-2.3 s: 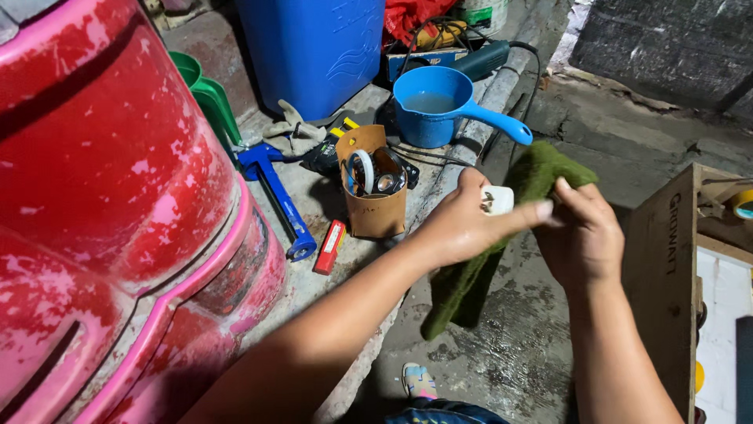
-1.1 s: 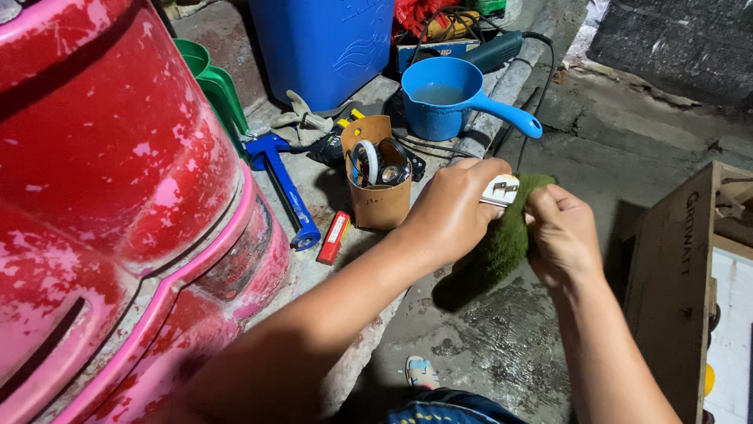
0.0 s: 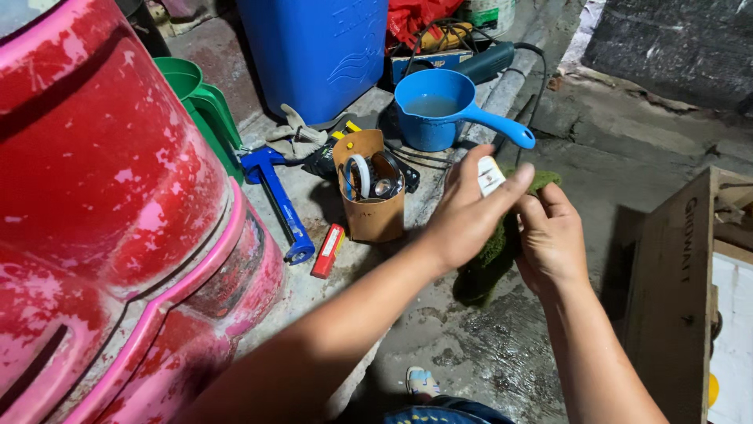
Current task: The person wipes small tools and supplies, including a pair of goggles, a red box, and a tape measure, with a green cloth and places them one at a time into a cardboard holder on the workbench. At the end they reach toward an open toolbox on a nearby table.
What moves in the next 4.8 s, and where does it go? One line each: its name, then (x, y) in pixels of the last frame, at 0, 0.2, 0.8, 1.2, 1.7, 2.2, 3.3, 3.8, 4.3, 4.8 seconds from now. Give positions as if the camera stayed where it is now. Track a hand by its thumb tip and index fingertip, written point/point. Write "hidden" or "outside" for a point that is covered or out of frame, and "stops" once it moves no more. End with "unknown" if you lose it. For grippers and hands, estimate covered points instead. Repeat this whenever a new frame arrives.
green cloth: (499, 239) (503, 245) (490, 246) (489, 244) (495, 222) (484, 221) (466, 236) (475, 231) (465, 249) (475, 236)
white plug adapter: (489, 177) (494, 174) (494, 170) (494, 168) (495, 166) hidden hidden (464, 182) (470, 188) hidden
left hand: (518, 183)/(485, 148) (511, 167)/(503, 164) (508, 154)/(514, 142) (504, 144)/(509, 141) (489, 150)/(479, 140) (476, 142)/(480, 148) (461, 145)/(469, 171) (450, 145)/(466, 169) (456, 161)/(459, 167) (471, 161)/(471, 160)
right hand: (516, 188)/(520, 194) (513, 198)/(511, 186) (515, 181)/(510, 177) (511, 178)/(506, 168) (526, 163)/(516, 153) (499, 151)/(496, 162) (485, 178)/(492, 175) (482, 187)/(484, 181) (483, 187)/(486, 181) (484, 182)/(494, 179)

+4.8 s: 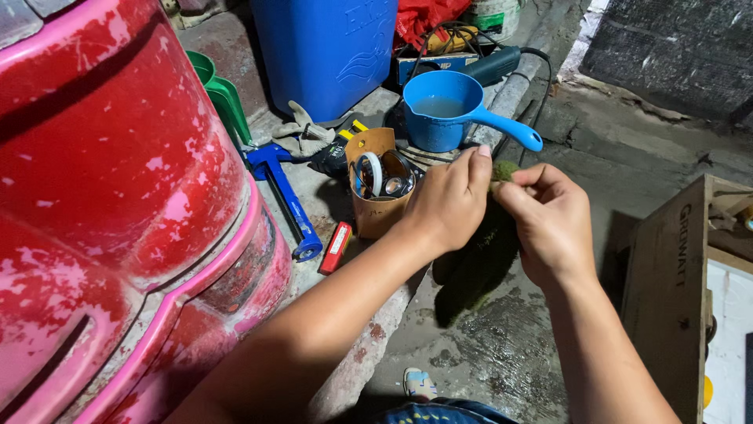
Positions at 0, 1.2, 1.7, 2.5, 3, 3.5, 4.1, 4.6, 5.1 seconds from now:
green cloth: (489, 236) (477, 245) (490, 223) (476, 189) (452, 242) (436, 246) (437, 227) stops
white plug adapter: hidden (486, 169) (481, 184) (464, 168) (442, 206) (412, 183) (416, 162) hidden hidden
left hand: (486, 161)/(484, 160) (484, 146)/(476, 138) (481, 176)/(492, 172) (451, 169)/(457, 168) (440, 214)/(434, 194) (417, 193)/(397, 173) (407, 188)/(356, 139) (380, 189)/(358, 152) (377, 189)/(356, 149)
right hand: (499, 182)/(507, 178) (496, 178)/(488, 176) (503, 182)/(502, 161) (487, 205)/(480, 191) (474, 209)/(463, 199) (436, 209)/(437, 173) (431, 153)/(436, 150) (380, 156)/(391, 150) (378, 176)/(373, 162)

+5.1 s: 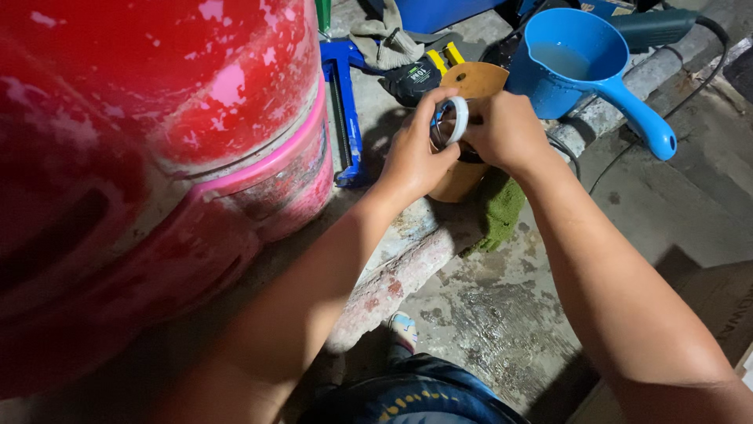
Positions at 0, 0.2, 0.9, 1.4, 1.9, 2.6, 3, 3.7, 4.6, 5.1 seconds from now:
green cloth: (500, 212) (500, 212) (543, 208) (574, 219) (553, 202) (474, 198) (510, 185) (523, 188) (549, 229) (607, 213)
small red and yellow box: (404, 201) (404, 201) (404, 201) (404, 201) hidden hidden hidden (518, 142) (544, 169) (555, 191)
left hand: (450, 147)/(447, 90) (459, 143)/(445, 85) (525, 210)/(530, 184) (446, 197)/(459, 165) (399, 197)/(397, 165) (459, 216)/(461, 181) (474, 218)/(486, 179) (497, 172)/(501, 138) (528, 159)/(535, 157) (528, 178)/(554, 167)
right hand: (455, 131)/(456, 113) (467, 109)/(471, 102) (605, 201)/(609, 168) (669, 225)/(637, 212) (604, 229)/(607, 181) (486, 197)/(494, 166) (560, 146)/(520, 150) (522, 208)/(554, 160) (578, 214)/(609, 175) (597, 220)/(644, 163)

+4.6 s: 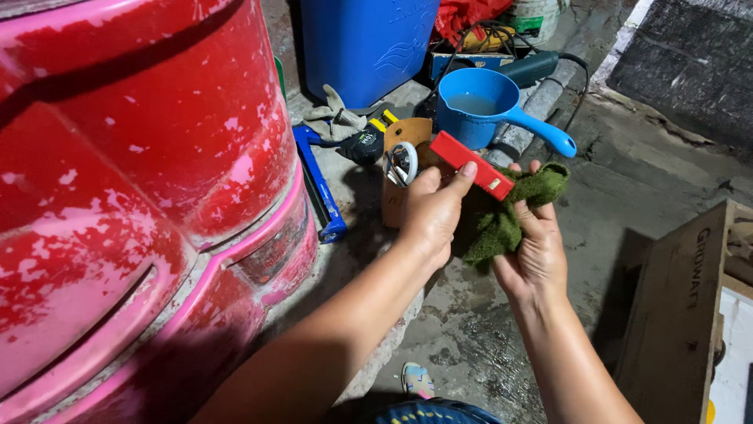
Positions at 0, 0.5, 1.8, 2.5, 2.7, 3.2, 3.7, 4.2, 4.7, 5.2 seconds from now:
green cloth: (504, 218) (537, 192) (566, 183) (537, 178) (539, 199) (555, 213) (506, 155) (504, 179) (544, 175) (518, 168)
small red and yellow box: (472, 165) (483, 177) (515, 215) (519, 227) (525, 229) (518, 179) (510, 205) (503, 226) (519, 197) (512, 207)
left hand: (469, 167)/(475, 165) (473, 181)/(490, 168) (497, 209)/(514, 227) (511, 218)/(526, 228) (508, 212)/(516, 236) (506, 171)/(533, 183) (484, 173)/(483, 191) (496, 192)/(490, 219) (502, 182)/(510, 212) (527, 218)/(484, 209)
right hand: (518, 199)/(532, 165) (531, 198)/(548, 150) (609, 154)/(570, 140) (566, 151)/(551, 148) (559, 157)/(534, 159) (584, 178)/(550, 164) (515, 151)/(559, 99) (513, 144)/(530, 119) (574, 141)/(557, 133) (551, 147)/(533, 151)

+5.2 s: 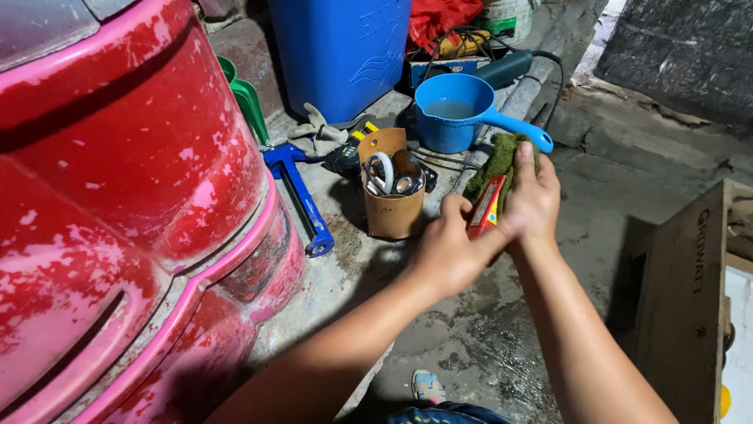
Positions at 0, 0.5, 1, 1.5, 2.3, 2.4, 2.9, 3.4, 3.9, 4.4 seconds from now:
green cloth: (497, 167) (447, 188) (451, 244) (454, 209) (435, 195) stops
small red and yellow box: (487, 206) (410, 144) (457, 189) (456, 176) (455, 159) (461, 140) (419, 141) (445, 137) (403, 123) (406, 115)
left hand: (503, 216)/(465, 209) (419, 158)/(404, 144) (455, 205)/(440, 178) (449, 230)/(443, 213) (455, 182)/(438, 143) (445, 173)/(417, 129) (401, 163)/(392, 146) (421, 170)/(401, 148) (399, 129)/(384, 104) (406, 115)/(397, 86)
right hand: (526, 146)/(510, 150) (460, 175)/(441, 157) (455, 216)/(447, 201) (476, 203)/(472, 182) (467, 155)/(466, 149) (474, 137)/(475, 135) (426, 140)/(438, 120) (468, 123)/(457, 133) (450, 175)/(447, 158) (420, 177)/(426, 163)

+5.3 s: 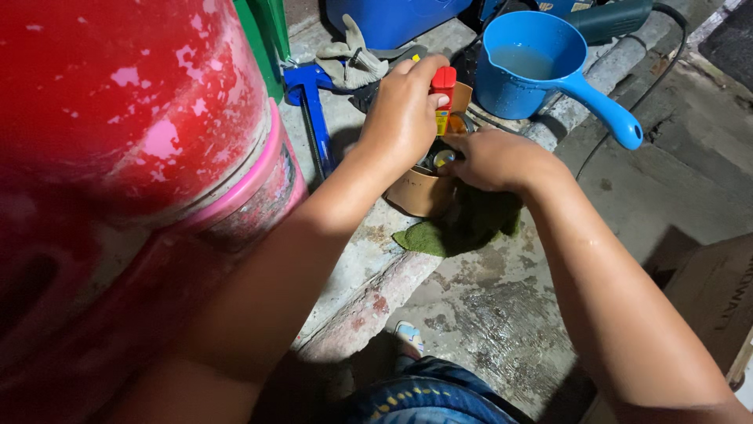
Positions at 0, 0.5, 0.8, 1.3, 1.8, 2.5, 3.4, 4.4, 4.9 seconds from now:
small red and yellow box: (442, 100) (442, 96) (442, 88) (446, 104) (447, 127) (459, 141) (452, 140) (448, 133) (462, 133)
left hand: (443, 99)/(445, 65) (439, 92)/(444, 58) (438, 84)/(436, 46) (443, 102)/(448, 62) (440, 125)/(449, 90) (449, 142)/(469, 108) (444, 145)/(450, 127) (423, 159)/(406, 127) (447, 160)/(408, 140)
right hand: (445, 171)/(442, 140) (449, 168)/(458, 132) (453, 166)/(452, 131) (455, 156)/(461, 131) (463, 148)/(470, 131) (472, 145)/(480, 132) (467, 146)/(478, 126) (457, 136)/(454, 117) (459, 144)/(464, 114)

